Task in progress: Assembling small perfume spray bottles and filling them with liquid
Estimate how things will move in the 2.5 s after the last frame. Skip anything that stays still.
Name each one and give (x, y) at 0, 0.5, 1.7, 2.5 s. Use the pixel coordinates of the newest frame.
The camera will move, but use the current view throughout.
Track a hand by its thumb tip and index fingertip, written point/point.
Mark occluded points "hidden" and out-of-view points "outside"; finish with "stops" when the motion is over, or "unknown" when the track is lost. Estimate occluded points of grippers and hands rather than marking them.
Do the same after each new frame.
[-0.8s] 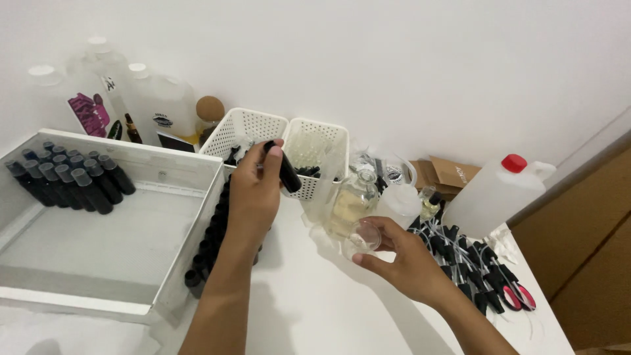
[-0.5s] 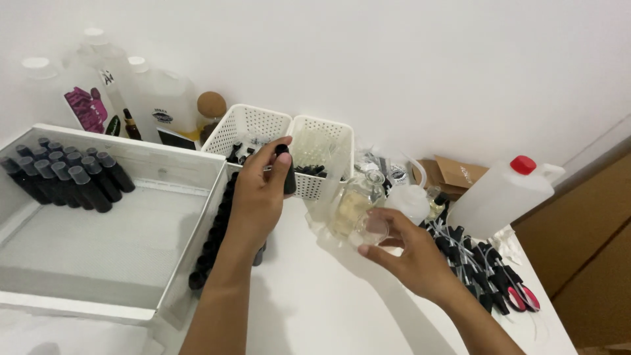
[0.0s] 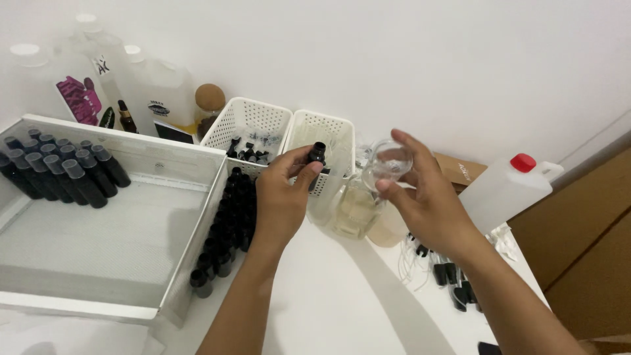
small clear glass beaker: (387, 165) (356, 134) (342, 136) (338, 137)
right hand: (381, 184)/(396, 136) (358, 151)/(362, 112) (352, 153)/(342, 119) (352, 152)/(340, 117)

